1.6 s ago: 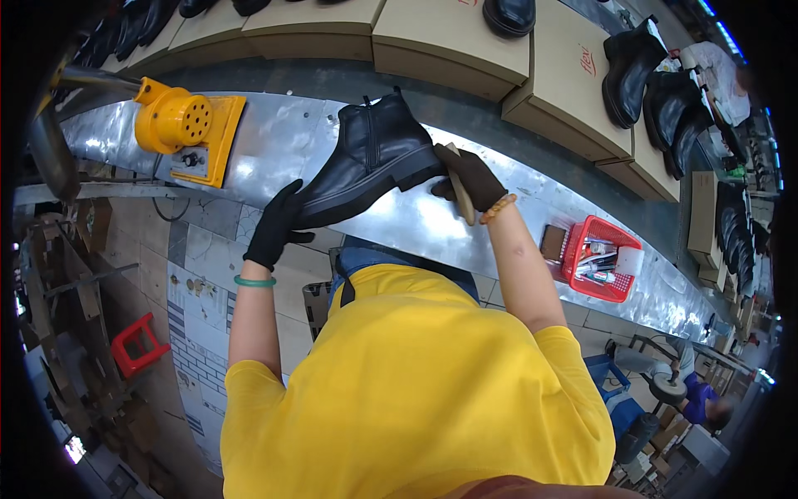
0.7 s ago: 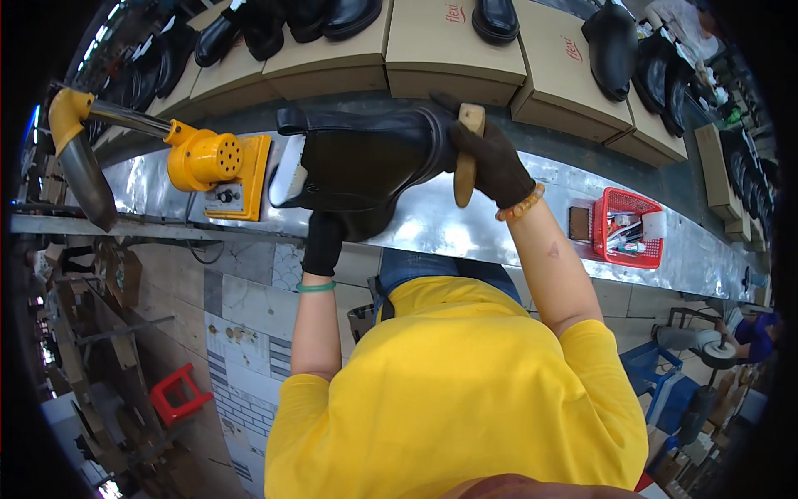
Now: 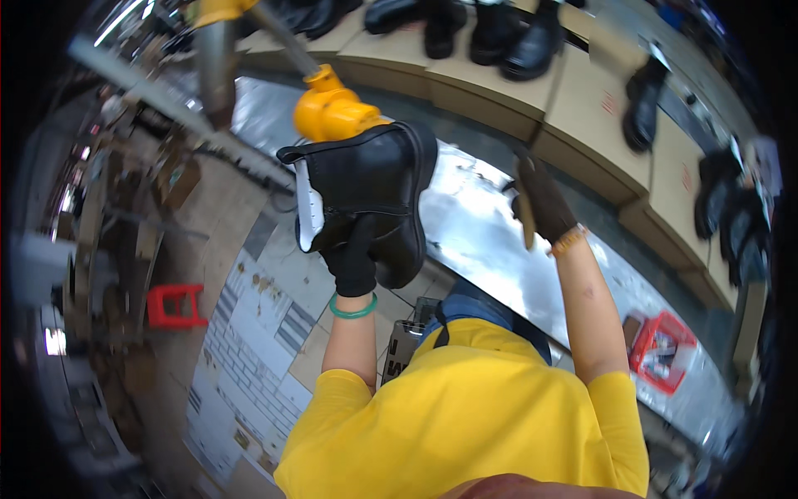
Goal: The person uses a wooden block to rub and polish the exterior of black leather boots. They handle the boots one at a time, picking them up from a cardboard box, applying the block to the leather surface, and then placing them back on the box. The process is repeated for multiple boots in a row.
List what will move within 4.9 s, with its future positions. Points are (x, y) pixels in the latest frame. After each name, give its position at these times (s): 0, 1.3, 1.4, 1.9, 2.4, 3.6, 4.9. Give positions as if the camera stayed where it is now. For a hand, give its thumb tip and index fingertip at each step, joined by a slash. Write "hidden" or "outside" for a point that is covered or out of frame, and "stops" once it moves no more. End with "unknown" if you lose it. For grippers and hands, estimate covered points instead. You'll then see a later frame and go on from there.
black leather ankle boot: (368, 193) (246, 204) (263, 207) (542, 202) (543, 211) (541, 214) (566, 276)
flat wooden polishing block: (526, 212) (587, 257) (593, 261) (678, 224) (651, 192) (640, 151) (629, 310)
left hand: (369, 219)/(338, 198) (246, 212)/(230, 206) (264, 220)/(246, 209) (521, 222)/(517, 209) (524, 234)/(524, 224) (514, 242)/(516, 222) (508, 257)/(506, 201)
right hand: (518, 163)/(511, 158) (588, 254)/(579, 250) (593, 252)/(587, 251) (712, 204)/(698, 211) (681, 156)/(667, 172) (620, 120)/(621, 141) (633, 285)/(625, 269)

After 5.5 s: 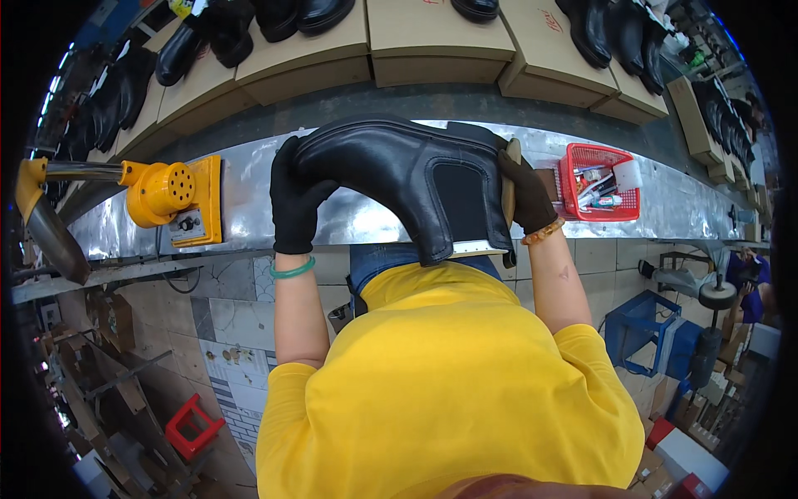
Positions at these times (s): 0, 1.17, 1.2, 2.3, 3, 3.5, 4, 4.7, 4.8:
black leather ankle boot: (411, 178) (450, 128) (448, 127) (412, 130) (405, 150) (402, 154) (396, 156) (425, 88) (439, 44)
flat wooden polishing block: (510, 181) (504, 236) (505, 235) (454, 89) (488, 105) (466, 117) (435, 109) (509, 172) (510, 173)
left hand: (337, 182)/(298, 139) (326, 70)/(346, 64) (322, 73)/(342, 67) (420, 196)/(455, 188) (422, 183)/(444, 191) (423, 194)/(437, 197) (414, 191)/(441, 204) (444, 171)/(436, 142) (457, 118)/(443, 93)
right hand: (504, 154)/(484, 141) (519, 182)/(488, 199) (525, 182)/(493, 200) (434, 56)/(424, 73) (493, 75)/(486, 72) (473, 78)/(461, 97) (419, 79)/(423, 98) (501, 147)/(501, 153) (501, 148)/(501, 153)

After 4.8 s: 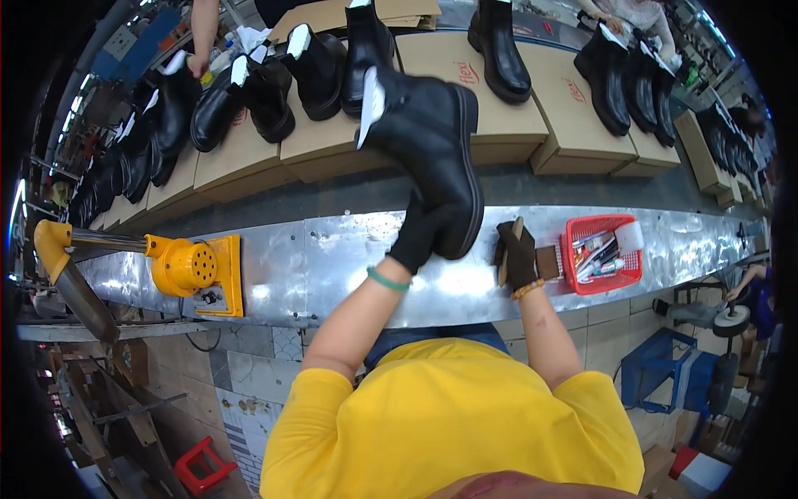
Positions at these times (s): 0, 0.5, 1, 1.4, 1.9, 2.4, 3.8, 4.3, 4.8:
black leather ankle boot: (430, 143) (466, 48) (467, 66) stops
black leather ankle boot: (319, 75) (319, 75) (319, 75) (324, 65) (338, 65) (319, 79) (304, 266) (315, 270) (340, 262)
flat wooden polishing block: (510, 251) (511, 254) (510, 254) (510, 253) (511, 252) (511, 245) (435, 286) stops
left hand: (454, 209)/(441, 180) (465, 79)/(430, 77) (475, 107)/(438, 71) (343, 74)/(298, 71) (331, 71)/(319, 71) (309, 55)/(301, 60) (207, 326)/(215, 281) (203, 331)/(227, 280) (247, 356)/(310, 294)
right hand: (500, 227)/(501, 231) (503, 230)/(502, 233) (503, 230)/(501, 233) (503, 228)/(500, 232) (504, 226)/(502, 229) (507, 219)/(502, 219) (415, 296)/(404, 256) (420, 287)/(413, 256) (412, 280)/(409, 259)

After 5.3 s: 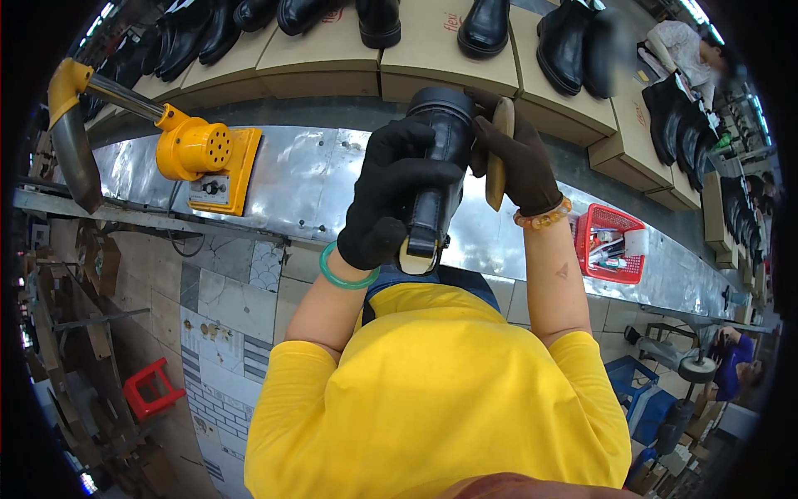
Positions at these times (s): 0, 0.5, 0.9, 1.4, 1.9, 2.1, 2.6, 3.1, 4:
black leather ankle boot: (434, 168) (488, 175) (441, 179) (198, 248) (165, 254) (203, 247) (417, 190) (435, 200) (444, 212)
flat wooden polishing block: (499, 153) (538, 154) (499, 162) (464, 175) (467, 186) (471, 177) (529, 88) (522, 94) (507, 199)
left hand: (406, 237)/(449, 169) (450, 258)/(451, 144) (438, 218)/(419, 170) (256, 260)/(230, 247) (202, 251)/(180, 247) (254, 260)/(231, 246) (408, 221)/(419, 187) (404, 175)/(449, 177) (403, 227)/(424, 179)
right hand: (477, 123)/(467, 102) (532, 128)/(516, 108) (486, 131)/(472, 107) (449, 163)/(442, 156) (454, 174)/(452, 174) (459, 160)/(456, 155) (601, 58)/(552, 40) (541, 37)/(510, 59) (488, 188)/(489, 165)

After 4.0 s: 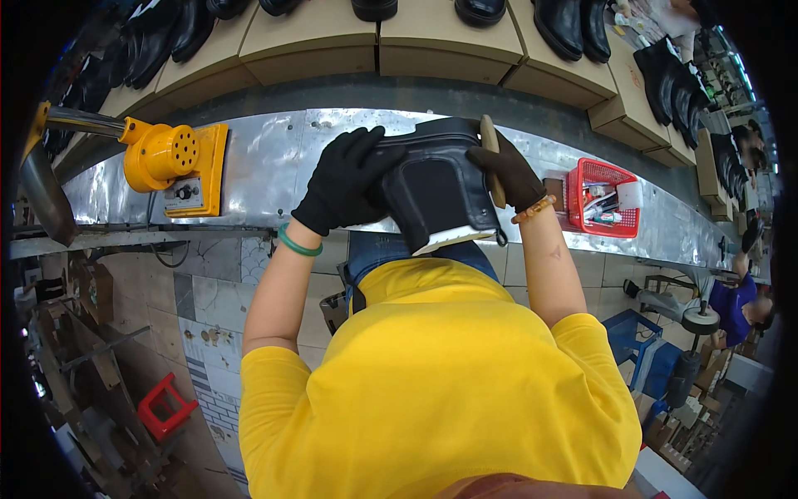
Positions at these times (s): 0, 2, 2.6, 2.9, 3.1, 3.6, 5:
black leather ankle boot: (426, 181) (479, 123) (401, 101) (361, 96) (355, 92) (383, 76) outside
flat wooden polishing block: (493, 161) (527, 187) (457, 68) (479, 130) (489, 158) stops
left hand: (386, 202)/(402, 149) (384, 130)/(387, 111) (421, 137)/(414, 115) (381, 107)/(392, 101) (371, 105)/(387, 102) (407, 132)/(407, 113) (495, 10)/outside
right hand: (471, 151)/(469, 127) (550, 147)/(520, 135) (438, 85)/(425, 69) (468, 121)/(456, 128) (478, 146)/(470, 151) (477, 150)/(471, 152) (482, 152)/(473, 153)

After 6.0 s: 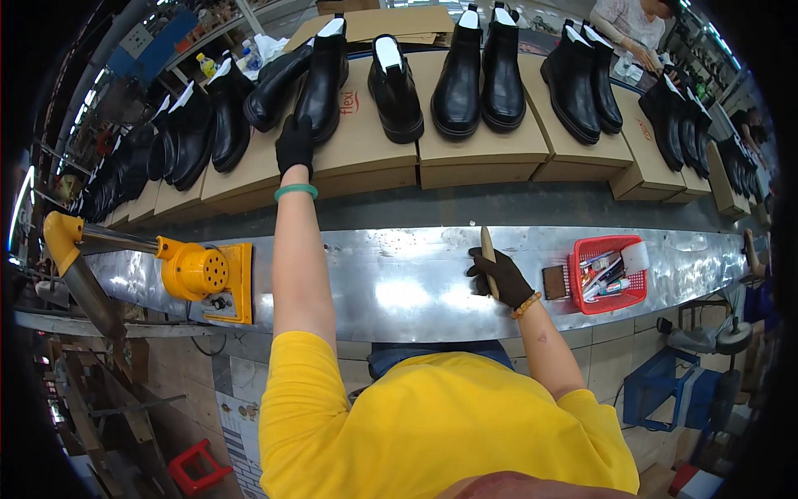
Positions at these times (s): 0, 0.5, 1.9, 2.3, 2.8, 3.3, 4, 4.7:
black leather ankle boot: (323, 85) (324, 109) stops
black leather ankle boot: (395, 91) (394, 83) (398, 253) (410, 241) (369, 265) (352, 288) (358, 293) (414, 288)
flat wooden polishing block: (490, 262) (489, 262) (470, 230) (499, 254) (461, 309) (464, 293) (482, 280) (514, 253)
left hand: (300, 121)/(287, 117) (434, 105)/(391, 82) (366, 251)/(336, 202) (374, 260)/(347, 206) (302, 250)/(346, 204) (311, 259)/(341, 225) (285, 276)/(306, 247) (354, 285)/(374, 271)
right hand: (476, 257)/(469, 255) (476, 257)/(470, 254) (441, 260)/(443, 224) (460, 281)/(470, 252) (434, 343)/(425, 299) (448, 288)/(445, 267) (457, 289)/(458, 251) (486, 258)/(491, 218)

